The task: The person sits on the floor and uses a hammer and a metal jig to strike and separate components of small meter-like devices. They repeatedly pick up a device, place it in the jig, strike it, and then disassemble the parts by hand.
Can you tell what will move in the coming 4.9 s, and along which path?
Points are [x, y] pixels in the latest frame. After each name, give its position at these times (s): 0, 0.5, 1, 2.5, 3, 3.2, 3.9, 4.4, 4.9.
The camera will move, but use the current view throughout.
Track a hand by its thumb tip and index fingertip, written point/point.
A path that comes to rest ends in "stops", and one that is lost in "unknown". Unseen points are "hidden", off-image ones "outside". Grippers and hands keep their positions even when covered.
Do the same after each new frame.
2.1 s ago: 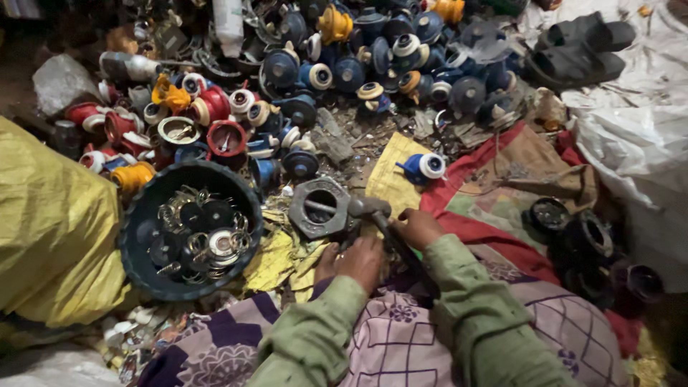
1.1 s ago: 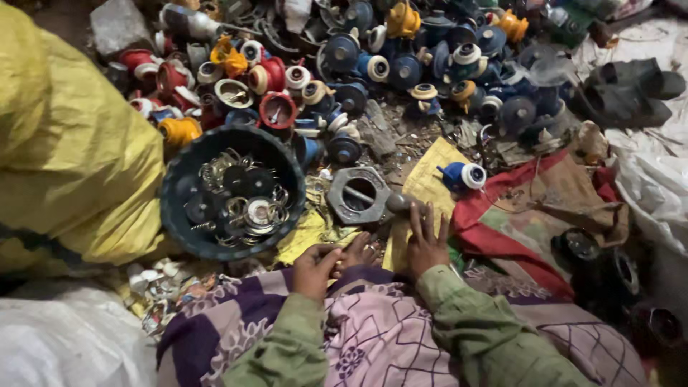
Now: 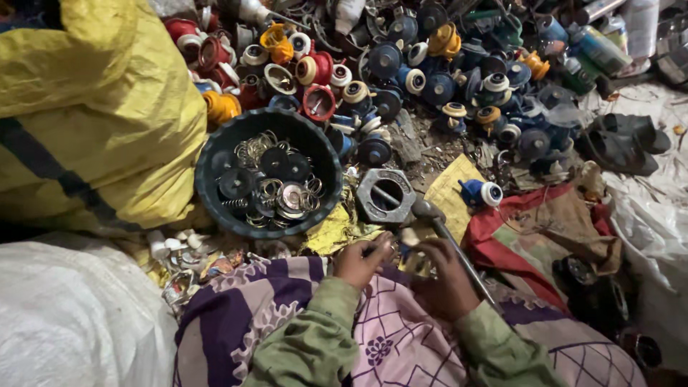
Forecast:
metal hammer: [439, 228] [439, 228] [439, 228] [447, 221] [444, 226] [441, 226] [446, 202] [457, 209] [428, 207]
cream-capped regulator piece: [407, 239] [382, 262] [384, 259] [365, 220] [365, 221] [365, 216] [372, 218] [372, 219] [342, 225]
left hand: [388, 245]/[386, 249] [379, 240]/[389, 242] [386, 243]/[390, 258] [359, 215]/[365, 231] [366, 228]/[359, 217] [386, 234]/[367, 226] [375, 230]/[380, 241] [372, 232]/[376, 244] [364, 234]/[356, 240]
right hand: [417, 284]/[418, 249] [419, 253]/[420, 222] [412, 244]/[400, 257] [449, 228]/[459, 225] [439, 259]/[456, 243] [439, 253]/[454, 244] [441, 235]/[444, 242] [447, 237]/[456, 235] [430, 233]/[440, 244]

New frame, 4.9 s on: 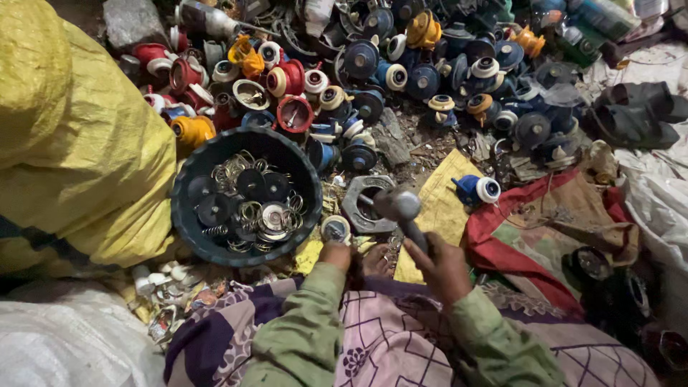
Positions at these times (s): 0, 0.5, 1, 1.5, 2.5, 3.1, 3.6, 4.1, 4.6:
metal hammer: [404, 217] [441, 232] [440, 237] [443, 233] [443, 224] [385, 217] [383, 217] [439, 200] [412, 208]
cream-capped regulator piece: [335, 229] [333, 227] [373, 236] [376, 241] [364, 224] stops
left hand: [353, 242]/[346, 248] [339, 238]/[333, 243] [350, 238]/[359, 242] [355, 255]/[354, 240] [345, 241]/[342, 241] [341, 244]/[342, 241] [342, 250]/[343, 247] stops
right hand: [409, 244]/[423, 253] [429, 235]/[432, 243] [428, 235]/[432, 240] [428, 235]/[434, 242] [438, 231]/[436, 240] [395, 252]/[399, 217] [396, 253]/[403, 219] [425, 248]/[436, 217] [415, 258]/[426, 226]

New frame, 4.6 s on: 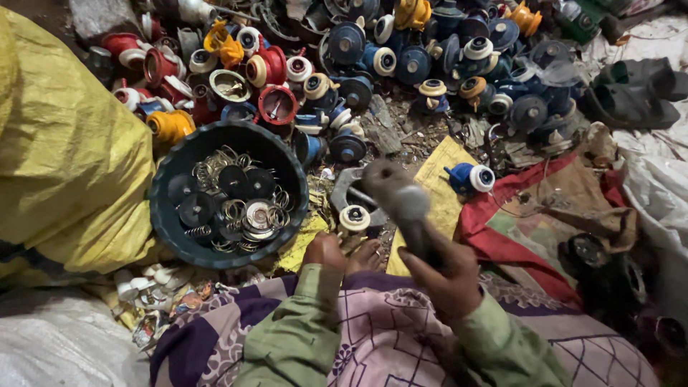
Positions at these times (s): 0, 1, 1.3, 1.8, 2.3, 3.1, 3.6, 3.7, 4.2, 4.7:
metal hammer: [403, 206] [370, 210] [436, 185] [396, 204] [369, 211] [415, 231] stops
cream-capped regulator piece: [354, 218] [349, 223] [352, 218] [351, 219] [349, 225] [358, 214] [383, 239] [373, 241] [363, 246] [356, 245]
left hand: [336, 248]/[335, 246] [331, 243]/[332, 242] [334, 243]/[335, 243] [332, 246]/[334, 244] [338, 246]/[329, 242] [334, 231]/[341, 226] [359, 230]/[360, 224] [354, 226]/[366, 223] [350, 226]/[363, 231] [337, 221]/[356, 224]
right hand: [407, 259]/[418, 225] [373, 247]/[377, 223] [426, 244]/[438, 212] [399, 247]/[406, 216] [375, 250]/[380, 224] [399, 264]/[410, 236] [367, 255]/[380, 221] [361, 259]/[373, 225] [357, 259]/[366, 234] [355, 260]/[365, 225]

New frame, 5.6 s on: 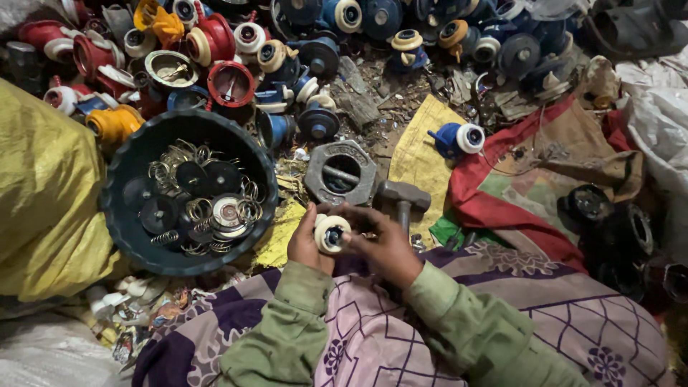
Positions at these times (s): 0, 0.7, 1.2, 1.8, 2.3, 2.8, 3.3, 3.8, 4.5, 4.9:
cream-capped regulator piece: [332, 233] [337, 230] [336, 230] [334, 229] [319, 210] [325, 200] [339, 201] [320, 192] [320, 198] [294, 185]
left hand: [308, 206]/[328, 206] [311, 206]/[327, 206] [309, 207]/[327, 208] [305, 206]/[325, 204] [328, 206]/[327, 200] [309, 203]/[303, 200] [320, 214]/[335, 217] [313, 218]/[325, 223] [308, 212]/[316, 212] [289, 218]/[309, 221]
right hand: [343, 239]/[346, 210] [357, 227]/[359, 219] [360, 226]/[364, 221] [355, 238]/[355, 227] [360, 227]/[361, 219] [376, 209]/[376, 202] stops

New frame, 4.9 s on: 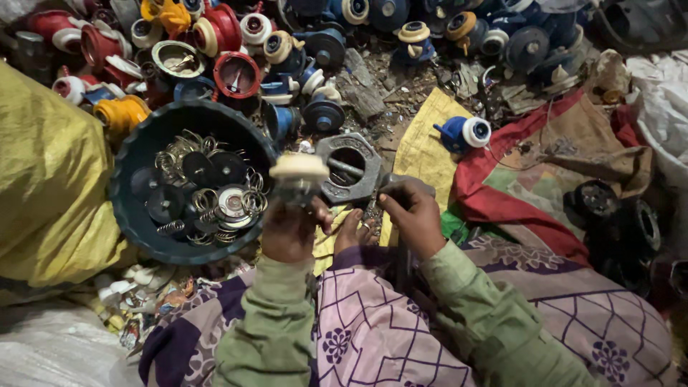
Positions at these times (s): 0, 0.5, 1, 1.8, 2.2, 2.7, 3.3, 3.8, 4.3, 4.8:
cream-capped regulator piece: [298, 177] [344, 180] [375, 198] [344, 214] [319, 214] hidden hidden hidden [307, 197] [307, 197]
left hand: [293, 210]/[312, 214] [329, 207]/[331, 204] [349, 212]/[345, 193] [309, 195]/[341, 193] [293, 197]/[310, 194] [320, 209]/[312, 199] [332, 182]/[331, 172] [343, 200]/[336, 180] stops
right hand: [383, 198]/[383, 196] [391, 186]/[377, 191] [369, 212]/[378, 180] [349, 237]/[359, 197] [394, 186]/[378, 190] [389, 189]/[378, 190] [405, 177]/[392, 174] [403, 177]/[390, 173] [399, 179]/[386, 176] [397, 181]/[384, 177]

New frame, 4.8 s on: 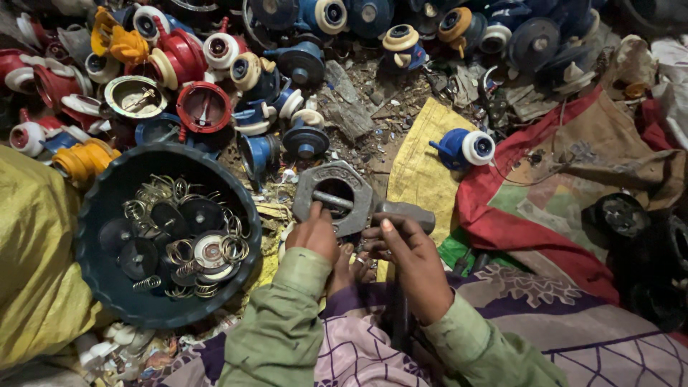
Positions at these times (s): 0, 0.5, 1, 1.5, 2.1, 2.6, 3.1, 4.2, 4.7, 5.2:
blue regulator with white cap: [467, 148] [467, 148] [467, 148] [467, 148] [467, 148] [467, 148] [467, 148] [428, 135] stops
red-edged brown cloth bag: [559, 181] [559, 181] [559, 181] [559, 181] [559, 181] [559, 181] [559, 181] [570, 167] [532, 170] [532, 170]
left hand: [336, 243]/[325, 218] [327, 233]/[317, 225] [245, 182]/[238, 172] [291, 205]/[293, 196] [298, 208]/[296, 201] [315, 243]/[329, 231] [304, 283]/[318, 278] [327, 260]/[338, 262] [337, 263]/[349, 269] [340, 260]/[350, 268]
right hand: [388, 226]/[375, 219] [392, 221]/[371, 222] [395, 221]/[371, 222] [391, 225]/[369, 225] [398, 232]/[398, 197] [394, 212]/[385, 191] [428, 194]/[421, 175] [453, 165]/[452, 120] [498, 74]/[509, 64] [488, 76]/[498, 66]

